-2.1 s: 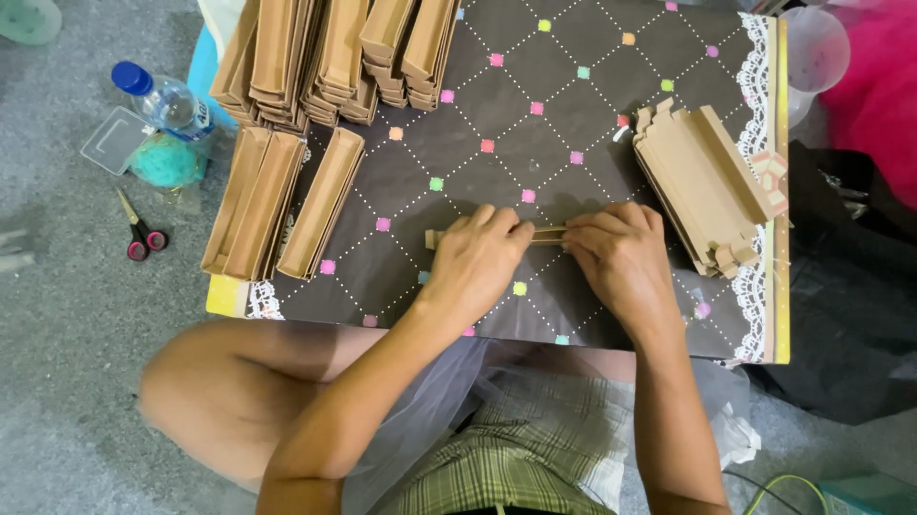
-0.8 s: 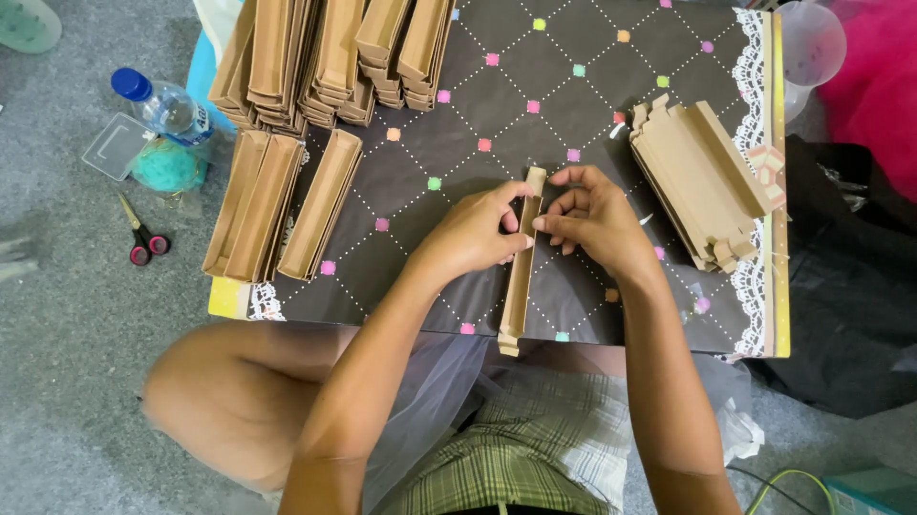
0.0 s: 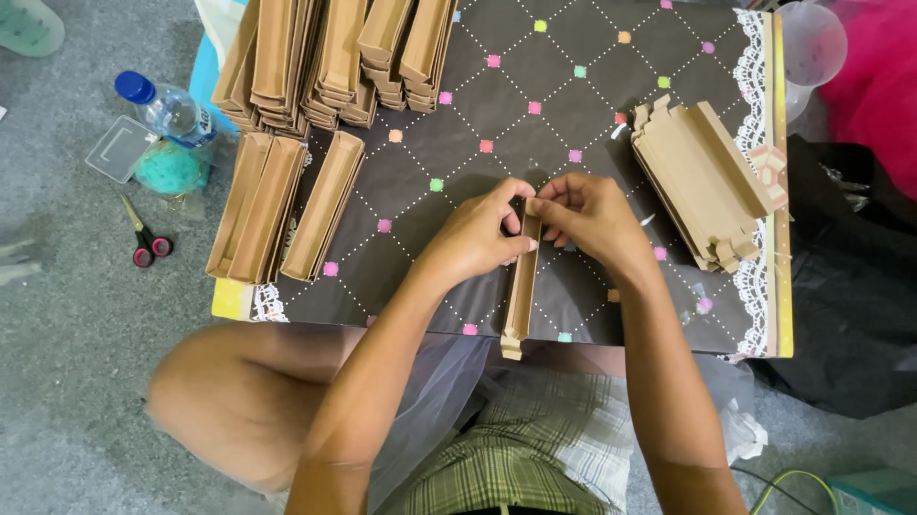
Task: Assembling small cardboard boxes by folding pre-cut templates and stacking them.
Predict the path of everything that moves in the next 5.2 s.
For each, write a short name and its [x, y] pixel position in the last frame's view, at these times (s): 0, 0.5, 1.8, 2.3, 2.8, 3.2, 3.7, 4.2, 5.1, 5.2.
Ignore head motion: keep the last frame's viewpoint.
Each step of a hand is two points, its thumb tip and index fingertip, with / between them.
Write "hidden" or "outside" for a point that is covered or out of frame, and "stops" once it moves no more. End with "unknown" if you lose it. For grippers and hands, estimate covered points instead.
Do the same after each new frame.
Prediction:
brown cardboard box template: [523, 269] [525, 269] [504, 229] [527, 241] [521, 252] [520, 253] [520, 257] [523, 257] [556, 234] [534, 230]
left hand: [522, 248]/[529, 196] [525, 248]/[521, 197] [492, 287]/[489, 240] [521, 254]/[519, 211] [517, 231]/[523, 181] [517, 232]/[511, 173] [517, 237]/[521, 190] [519, 236]/[519, 187] [502, 242]/[508, 221] [493, 240]/[495, 236]
right hand: [537, 211]/[537, 205] [534, 213]/[533, 205] [550, 221]/[563, 197] [536, 209]/[549, 176] [536, 199]/[528, 187] [534, 200]/[530, 184] [525, 203]/[528, 195] [530, 199]/[526, 190] [520, 245]/[516, 234] [528, 245]/[535, 239]

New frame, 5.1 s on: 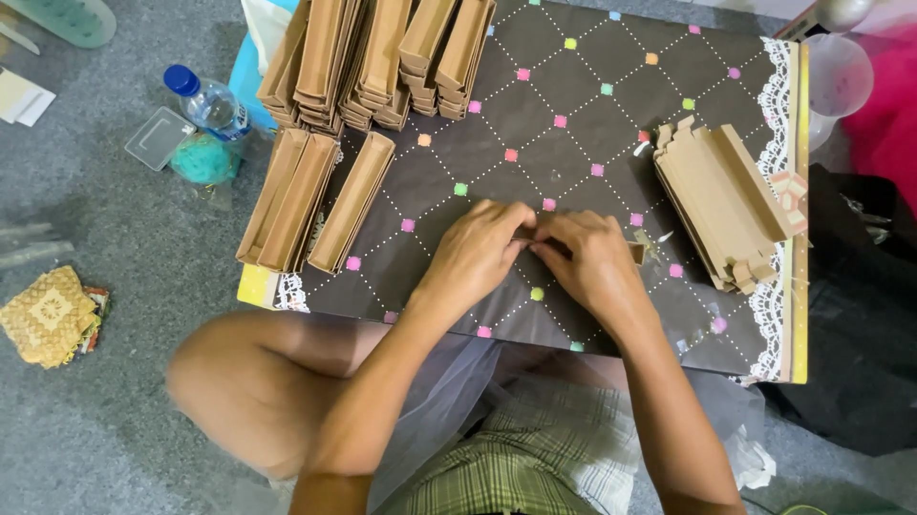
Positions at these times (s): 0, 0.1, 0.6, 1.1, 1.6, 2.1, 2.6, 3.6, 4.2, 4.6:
brown cardboard box template: [573, 245] [551, 240] [544, 243] [542, 246] [532, 246] [525, 249] [351, 202] stops
left hand: [519, 249]/[527, 229] [511, 247]/[514, 242] [509, 250]/[513, 244] [518, 249]/[524, 245] [500, 250]/[503, 246] [465, 256]/[478, 255] [295, 271]/[310, 249] [345, 231]/[333, 207] [536, 281]/[546, 259] [550, 291]/[559, 269]
right hand: [537, 253]/[534, 242] [545, 254]/[552, 248] [558, 260]/[565, 255] [560, 262]/[564, 257] [562, 266]/[568, 259] [559, 263]/[565, 257] [591, 249]/[601, 235] [677, 229]/[691, 213] [705, 235]/[711, 241] [693, 246]/[706, 228]

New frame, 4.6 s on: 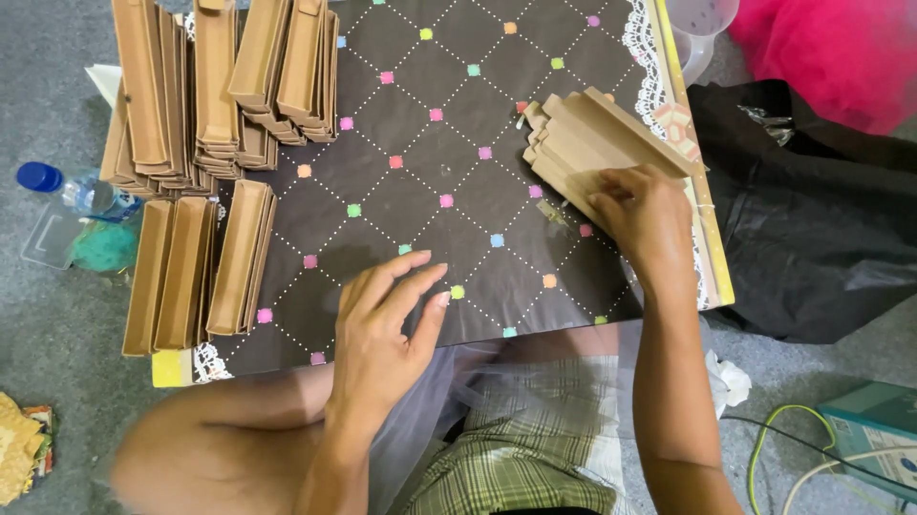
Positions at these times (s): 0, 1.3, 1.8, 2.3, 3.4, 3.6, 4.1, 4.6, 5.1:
brown cardboard box template: [613, 160] [475, 248] [476, 249] [472, 245] [473, 237] [470, 237] [472, 234] [478, 237] [481, 248]
left hand: [444, 293]/[445, 270] [446, 290]/[453, 284] [443, 285]/[445, 285] [459, 293]/[461, 287] [482, 312]/[473, 267] [486, 309]/[472, 264] [474, 286]/[470, 267] [473, 274]/[477, 270] [483, 292]/[474, 287]
right hand: [595, 201]/[602, 180] [479, 295]/[482, 274] [485, 283]/[488, 276] [485, 282]/[490, 271] [501, 290]/[508, 263] [498, 288]/[498, 264] [501, 284]/[512, 262] [530, 281]/[530, 261] [505, 283]/[513, 283]

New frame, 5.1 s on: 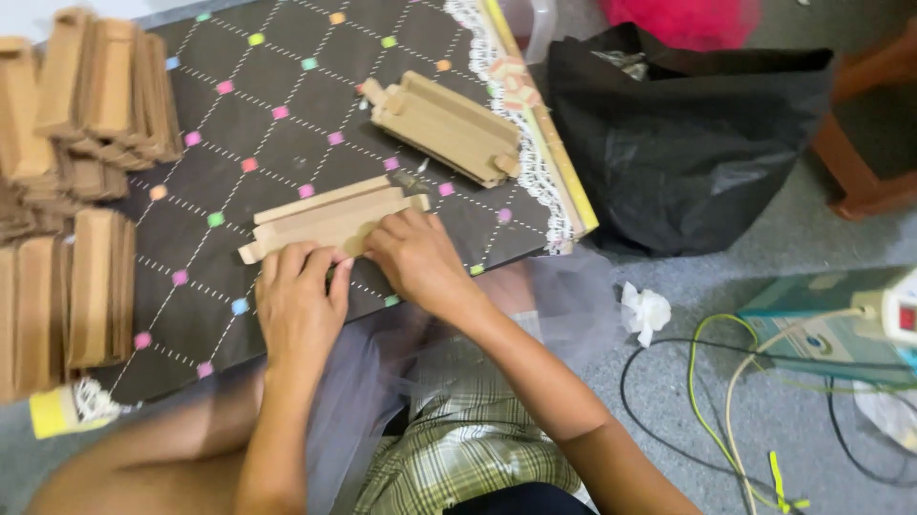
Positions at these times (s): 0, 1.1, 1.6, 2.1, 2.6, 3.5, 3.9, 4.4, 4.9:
brown cardboard box template: [332, 225] [326, 230] [328, 228] [318, 224] [322, 224] [325, 216] [317, 225] [335, 228] [329, 243]
left hand: [349, 267]/[337, 263] [304, 256]/[276, 210] [309, 248]/[304, 230] [316, 251]/[310, 225] [339, 263]/[314, 219] [309, 235]/[310, 234] [309, 235]/[310, 235] [318, 245]/[313, 219] [334, 266]/[323, 237]
right hand: [365, 253]/[375, 252] [354, 236]/[337, 192] [336, 204]/[339, 209] [329, 249]/[315, 220] [347, 243]/[334, 213] [344, 212]/[346, 196] [328, 227]/[326, 221] [360, 228]/[363, 222] [360, 209]/[365, 193]

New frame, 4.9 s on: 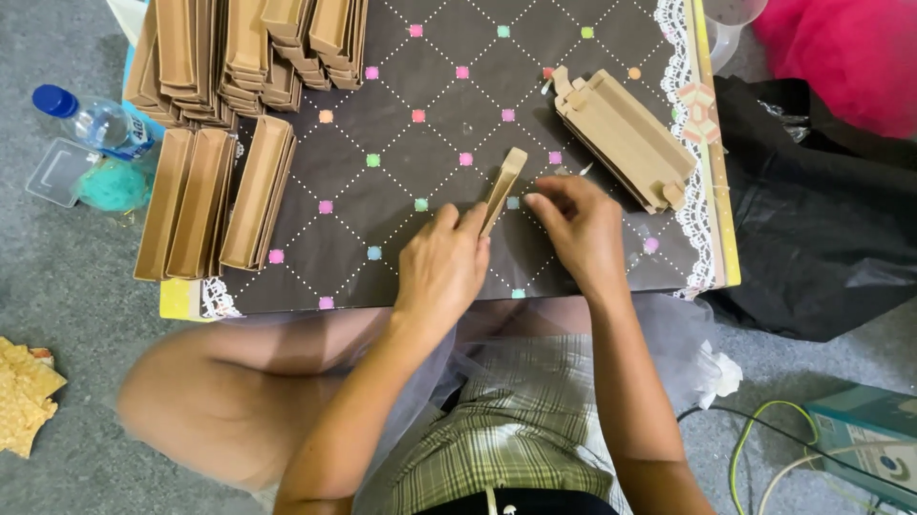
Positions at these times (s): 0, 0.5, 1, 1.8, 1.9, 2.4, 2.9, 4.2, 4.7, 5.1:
brown cardboard box template: [486, 222] [494, 242] [501, 251] [503, 261] [503, 262] [507, 262] [522, 254] [516, 226] [524, 247] [524, 248]
left hand: [484, 246]/[481, 214] [498, 211]/[502, 172] [496, 219]/[502, 184] [494, 224]/[497, 185] [496, 225]/[498, 186] [500, 225]/[498, 184] [483, 209]/[488, 182] [510, 240]/[509, 216] [516, 218]/[527, 180] [519, 223]/[514, 173]
right hand: [527, 198]/[536, 183] [509, 199]/[509, 176] [507, 206]/[516, 166] [512, 208]/[506, 189] [507, 197]/[504, 188] [507, 197]/[505, 194] [500, 242]/[501, 190] [537, 193]/[543, 178] [536, 195]/[533, 186] [537, 198]/[533, 179]

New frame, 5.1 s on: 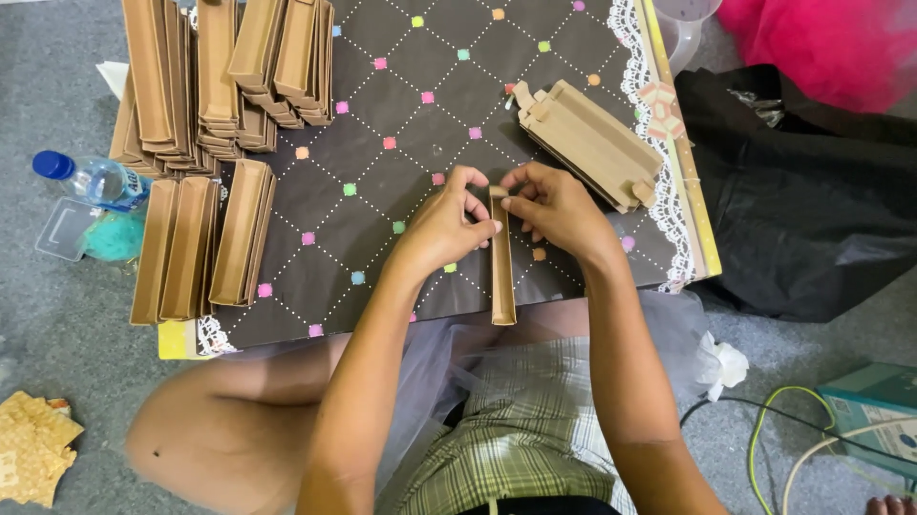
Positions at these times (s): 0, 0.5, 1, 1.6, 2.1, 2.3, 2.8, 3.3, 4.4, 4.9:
brown cardboard box template: [502, 259] [501, 261] [503, 254] [496, 236] [473, 236] [472, 233] [466, 240] [458, 210] [483, 213] [462, 208]
crumpled white tissue: [724, 365] [724, 365] [724, 365] [724, 365] [724, 365] [724, 365] [724, 365] [724, 365] [762, 349] [587, 339]
left hand: [491, 235]/[484, 188] [493, 231]/[491, 192] [478, 220]/[482, 189] [457, 244]/[459, 201] [452, 250]/[454, 246] [444, 244]/[445, 242] [448, 248]/[444, 234] [455, 251]/[459, 239] [457, 246]/[464, 242] [428, 234]/[436, 228]
right hand: [508, 209]/[503, 192] [500, 204]/[501, 198] [491, 197]/[487, 190] [477, 250]/[472, 233] [479, 252]/[484, 244] [501, 247]/[507, 237] [490, 271]/[493, 263] [457, 282]/[462, 270] [749, 353]/[765, 337] [597, 353]/[605, 325]

